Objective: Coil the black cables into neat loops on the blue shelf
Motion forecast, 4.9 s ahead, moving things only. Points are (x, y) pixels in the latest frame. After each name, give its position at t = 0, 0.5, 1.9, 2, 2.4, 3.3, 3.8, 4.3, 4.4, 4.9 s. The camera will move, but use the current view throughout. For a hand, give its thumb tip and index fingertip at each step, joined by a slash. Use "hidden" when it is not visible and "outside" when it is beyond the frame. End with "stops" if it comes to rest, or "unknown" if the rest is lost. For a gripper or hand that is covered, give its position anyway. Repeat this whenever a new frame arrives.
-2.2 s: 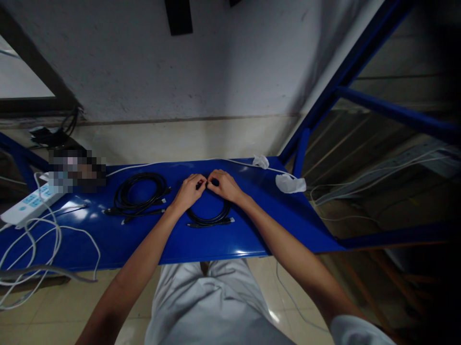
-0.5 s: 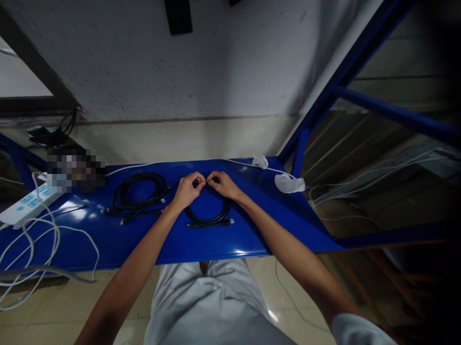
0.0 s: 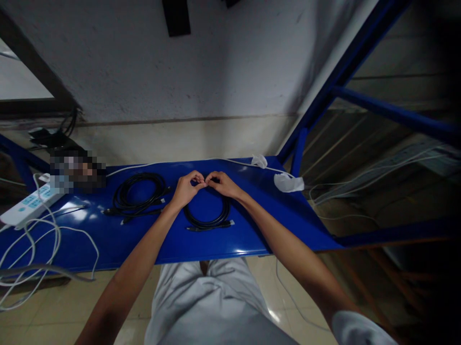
coiled black cable: (207, 206) (209, 206) (211, 195) stops
left hand: (207, 183)/(204, 181) (207, 183)/(207, 184) (195, 178)/(193, 177) (200, 176)/(198, 174) (203, 177)/(202, 173) (203, 177)/(202, 175) (204, 178)/(202, 174) (205, 178)/(203, 177) stops
right hand: (207, 181)/(205, 184) (208, 183)/(206, 185) (212, 173)/(214, 170) (209, 172)/(211, 170) (202, 181)/(204, 176) (203, 180)/(204, 178) (204, 181)/(204, 179) stops

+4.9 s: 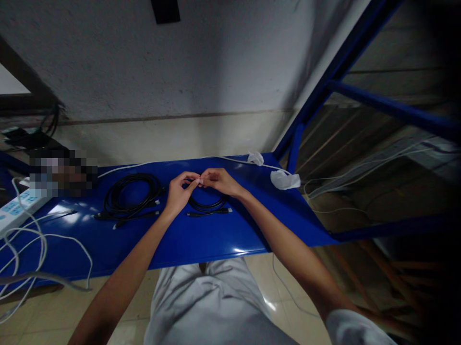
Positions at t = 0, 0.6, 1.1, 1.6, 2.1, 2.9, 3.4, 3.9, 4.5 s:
coiled black cable: (207, 196) (207, 196) (206, 192) (208, 193) (210, 196) (211, 196) (209, 196) (198, 186) (193, 182)
left hand: (201, 179)/(199, 177) (204, 185)/(196, 185) (211, 212)/(210, 207) (217, 204)/(217, 201) (219, 206)/(219, 202) (218, 204)/(218, 205) (217, 206)/(217, 207) (204, 195)/(206, 195) (201, 191)/(203, 192)
right hand: (200, 182)/(201, 181) (202, 177)/(203, 177) (217, 195)/(216, 195) (217, 212)/(217, 212) (221, 212)/(222, 209) (217, 213)/(218, 212) (219, 213)/(218, 212) (208, 195)/(205, 197) (207, 191)/(204, 192)

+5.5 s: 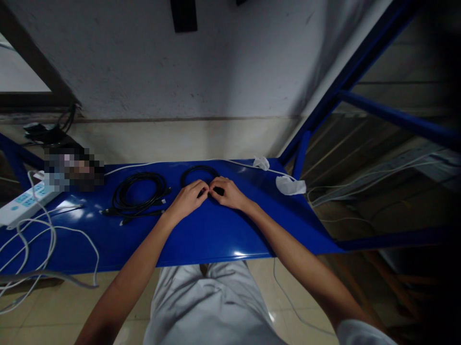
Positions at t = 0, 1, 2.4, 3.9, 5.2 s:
left hand: (208, 191)/(210, 192) (208, 190)/(210, 191) (206, 189)/(209, 190) (205, 194)/(207, 194) (205, 206)/(206, 205)
right hand: (212, 191)/(210, 193) (211, 191)/(210, 193) (207, 194)/(207, 194) (212, 193)/(209, 194) (210, 205)/(206, 206)

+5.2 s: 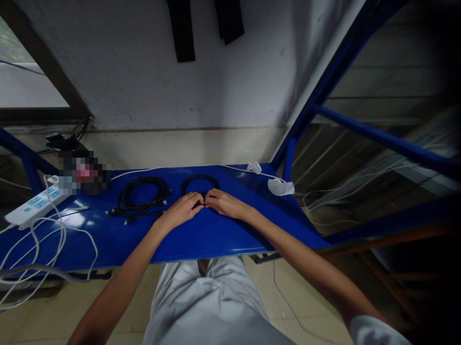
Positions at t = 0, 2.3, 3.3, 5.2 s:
coiled black cable: (200, 190) (208, 190) (212, 189) (215, 190)
bundle of coiled black cables: (142, 196) (206, 188) (211, 187) (214, 188)
left hand: (203, 206)/(204, 205) (100, 190)/(78, 186) unknown
right hand: (208, 205)/(204, 206) (216, 200)/(216, 199) (226, 189)/(227, 187) (237, 174)/(237, 176)

